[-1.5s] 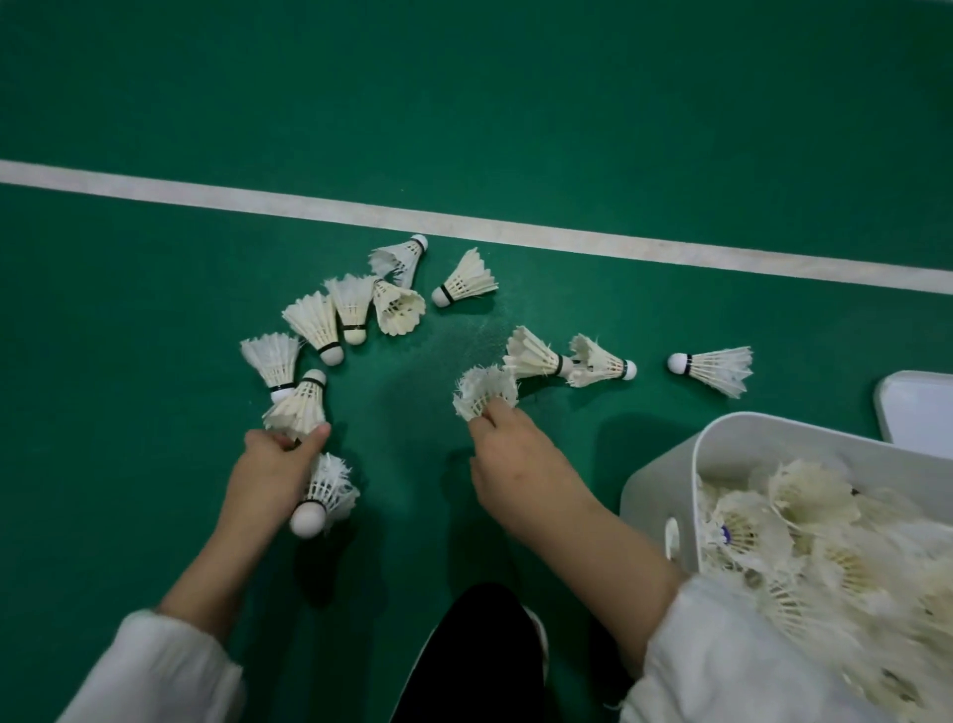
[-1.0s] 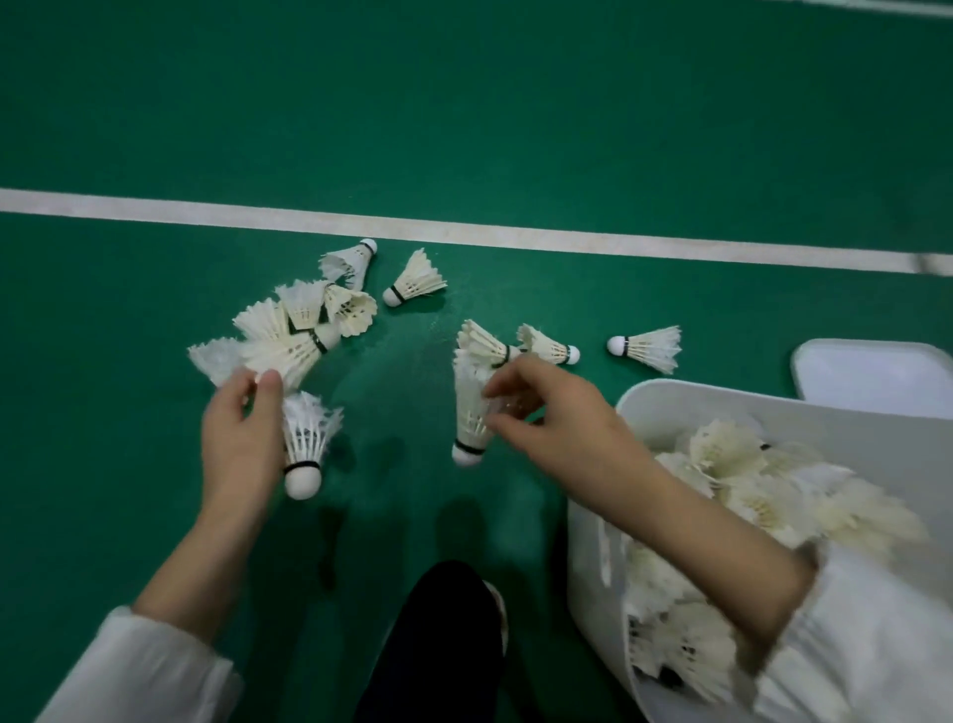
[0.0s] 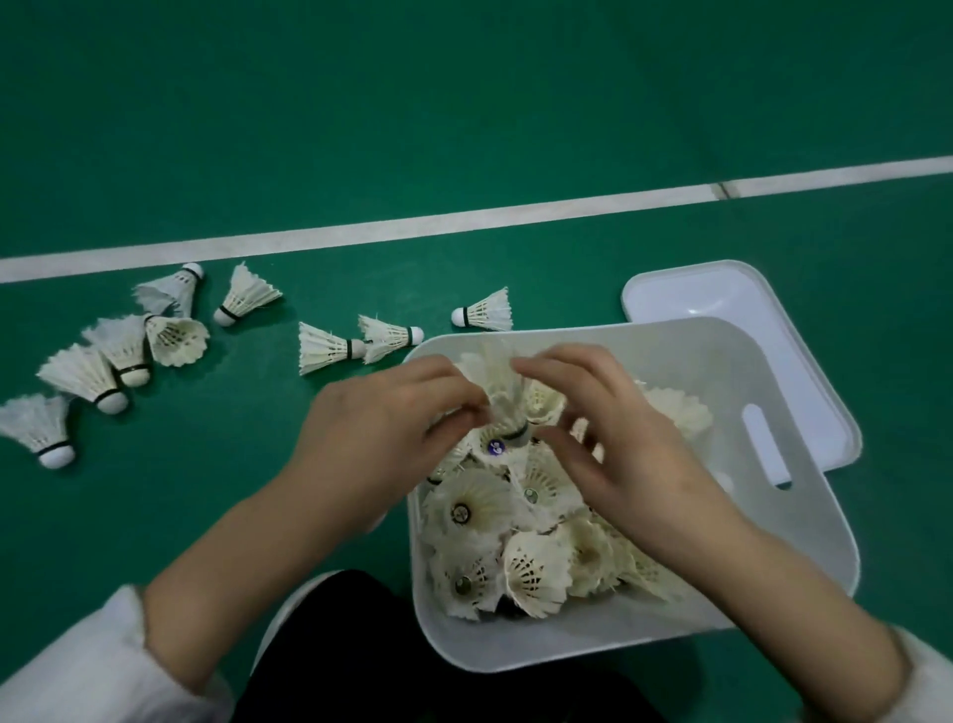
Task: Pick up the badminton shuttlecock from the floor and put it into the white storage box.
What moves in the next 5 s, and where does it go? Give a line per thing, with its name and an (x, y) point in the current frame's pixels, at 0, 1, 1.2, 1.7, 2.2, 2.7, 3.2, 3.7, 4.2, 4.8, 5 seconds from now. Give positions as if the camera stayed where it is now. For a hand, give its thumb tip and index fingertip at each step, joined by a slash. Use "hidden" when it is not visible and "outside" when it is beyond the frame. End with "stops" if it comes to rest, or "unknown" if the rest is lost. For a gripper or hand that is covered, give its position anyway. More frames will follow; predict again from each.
white feather shuttlecock: (381, 434) (489, 369) (517, 381) (547, 457) hidden hidden hidden hidden hidden hidden hidden
cream feather shuttlecock: (328, 349) (328, 349) (328, 349) (328, 349) (328, 349) (324, 346) (219, 432) (166, 424) (137, 449) (351, 508) (384, 535)
shuttlecock with red spot inside: (387, 338) (387, 338) (387, 338) (387, 338) (387, 338) (367, 344) (279, 315) (224, 352) (293, 336) (544, 552) (528, 569)
cream feather shuttlecock: (177, 340) (177, 340) (177, 340) (177, 340) (177, 340) (177, 340) (177, 340) (182, 337) (197, 390) (451, 426) (473, 446)
left hand: (495, 404)/(493, 411) (487, 410)/(484, 410) (485, 399)/(491, 350) (411, 393)/(401, 376) (284, 373)/(269, 362) (305, 355)/(305, 358) (179, 375)/(189, 371) (146, 341)/(131, 336) (147, 344)/(167, 339) (437, 384)/(440, 396) (473, 416)/(469, 428)
right hand: (538, 431)/(506, 374) (493, 413)/(480, 376) (538, 415)/(541, 412) (549, 482)/(524, 442) (330, 338)/(334, 337) (364, 324)/(337, 308) (270, 319)/(282, 323) (205, 371)/(207, 370) (289, 362)/(291, 364) (562, 577)/(548, 575) (558, 575)/(549, 581)

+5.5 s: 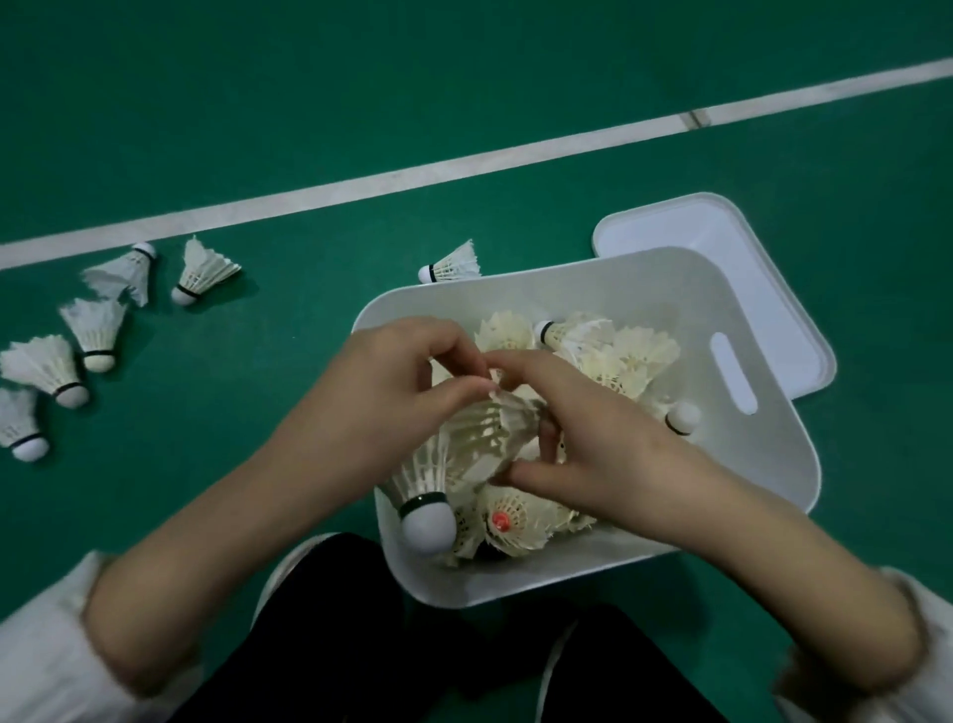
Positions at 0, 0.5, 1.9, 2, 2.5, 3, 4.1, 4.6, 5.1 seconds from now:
cream feather shuttlecock: (421, 492) (480, 361) (446, 355) (428, 355) hidden hidden hidden hidden hidden
white feather shuttlecock: (16, 423) (16, 423) (16, 423) (16, 423) (3, 416) (188, 422) (229, 365) (388, 300) (578, 462)
cream feather shuttlecock: (45, 368) (45, 368) (45, 368) (45, 368) (45, 368) (45, 368) (138, 395) (204, 440) (414, 517)
white feather shuttlecock: (94, 331) (94, 331) (94, 331) (94, 331) (94, 331) (94, 331) (111, 323) (219, 312) (490, 396)
cream feather shuttlecock: (491, 429) (580, 451) hidden hidden hidden hidden hidden hidden hidden
left hand: (503, 382)/(498, 389) (437, 376)/(465, 330) (254, 368)/(262, 368) (251, 385)/(261, 385) (7, 431)/outside (125, 419)/(127, 419) (98, 337)/(77, 312) (214, 321)/(218, 335) (472, 412)/(465, 403)
right hand: (486, 479)/(456, 357) (577, 497)/(601, 481) (474, 352)/(439, 336) (450, 336)/(404, 309) (198, 424)/(200, 417) (133, 422)/(107, 385) (168, 375)/(174, 377) (351, 300)/(338, 285) (577, 469)/(576, 475)

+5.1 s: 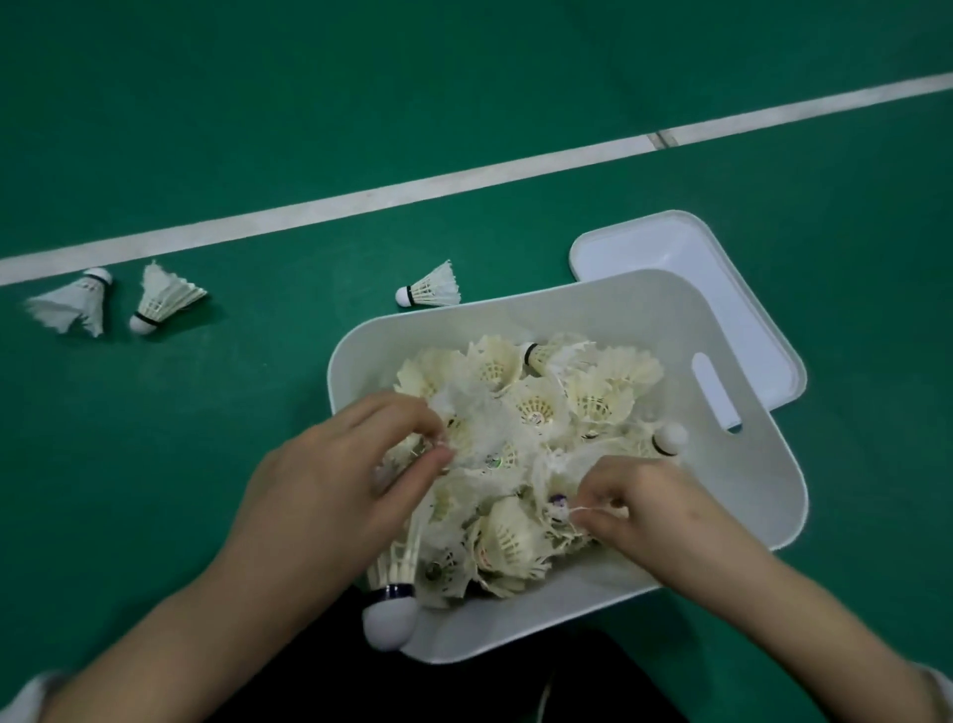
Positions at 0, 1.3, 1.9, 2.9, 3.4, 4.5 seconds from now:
white feather shuttlecock: (430, 288) (430, 288) (430, 288) (421, 288) (397, 289) (164, 310)
cream feather shuttlecock: (396, 571) (398, 403) (507, 325) hidden hidden hidden
white feather shuttlecock: (474, 437) (497, 542) (461, 532) hidden hidden hidden
ragged white shuttlecock: (71, 303) (71, 303) (71, 303) (71, 303) (71, 303) (70, 279)
cream feather shuttlecock: (165, 298) (165, 298) (165, 298) (165, 298) (146, 295) (117, 373)
left hand: (455, 457)/(447, 444) (400, 440)/(394, 422) (368, 397)/(383, 382) (265, 288)/(274, 270) (172, 306)/(193, 286) (39, 293)/(57, 301)
right hand: (563, 501)/(563, 507) (496, 555)/(476, 541) (494, 363)/(499, 358) (418, 275)/(422, 270) (379, 277)/(394, 271) (140, 305)/(140, 308)

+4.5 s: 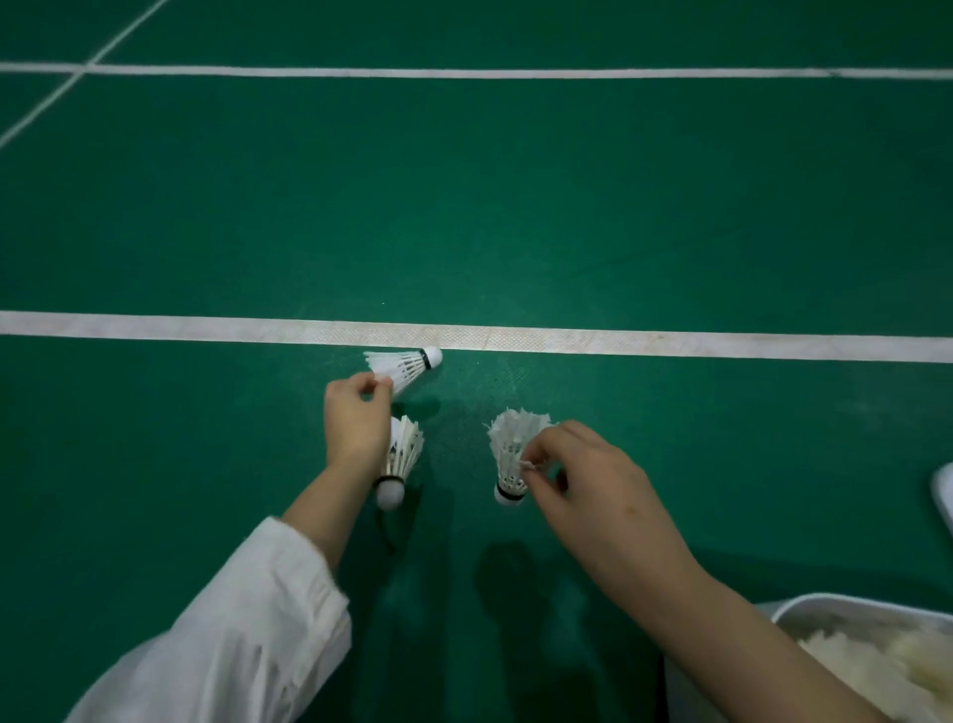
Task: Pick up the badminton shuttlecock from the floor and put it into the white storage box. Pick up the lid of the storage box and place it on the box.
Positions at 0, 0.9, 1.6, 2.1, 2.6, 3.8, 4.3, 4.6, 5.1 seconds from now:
white feather shuttlecock: (517, 452) outside outside outside hidden hidden hidden hidden hidden
ragged white shuttlecock: (402, 367) outside outside outside outside hidden hidden hidden hidden
cream feather shuttlecock: (398, 459) hidden hidden hidden hidden outside outside stops
white storage box lid: (944, 495) (944, 495) (944, 495) (944, 495) (944, 495) (944, 495) (944, 495) (933, 558) outside
left hand: (383, 378)/(387, 384) outside outside outside outside outside outside outside outside
right hand: (521, 457)/(518, 458) outside outside outside outside outside outside outside outside

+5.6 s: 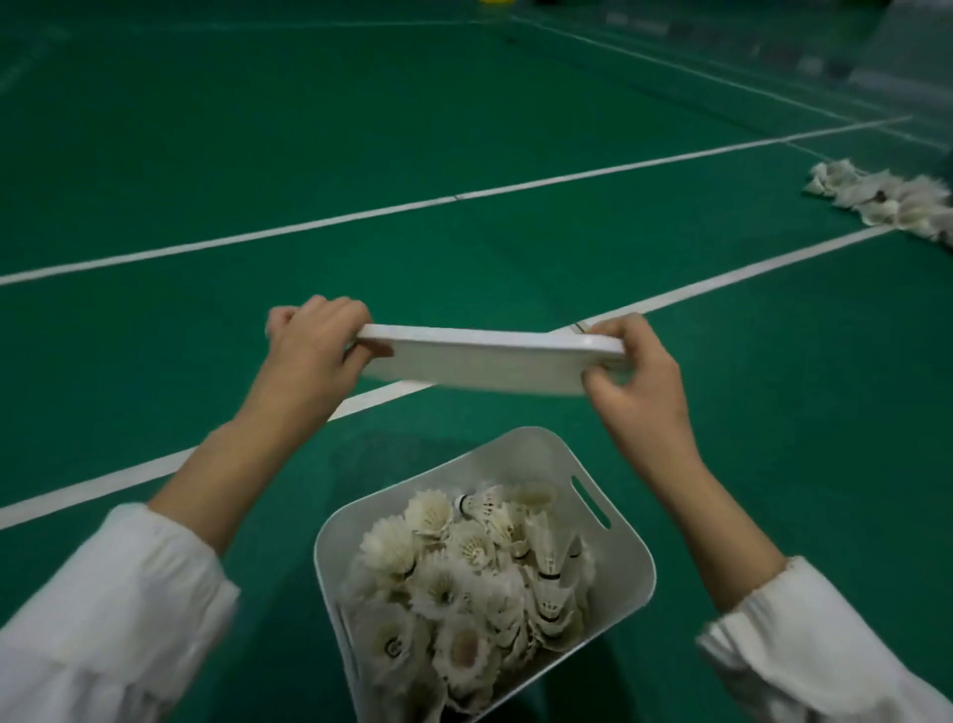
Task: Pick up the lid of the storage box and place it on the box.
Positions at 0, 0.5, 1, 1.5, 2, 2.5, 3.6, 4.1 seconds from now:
white storage box lid: (484, 358) (444, 475) (482, 565) (486, 568) (490, 571) (490, 574) (490, 584) (498, 578)
left hand: (383, 342)/(359, 347) (281, 479)/(238, 471) (327, 571)/(331, 552) (324, 549)/(322, 530) (327, 523)/(339, 519) (343, 503)/(356, 499) (345, 513)/(353, 508) (478, 550)/(463, 506)
right hand: (587, 370)/(585, 350) (549, 366)/(564, 379) (550, 438)/(583, 452) (549, 438)/(551, 456) (556, 440)/(546, 455) (559, 448)/(549, 456) (541, 431)/(536, 451) (562, 529)/(566, 484)

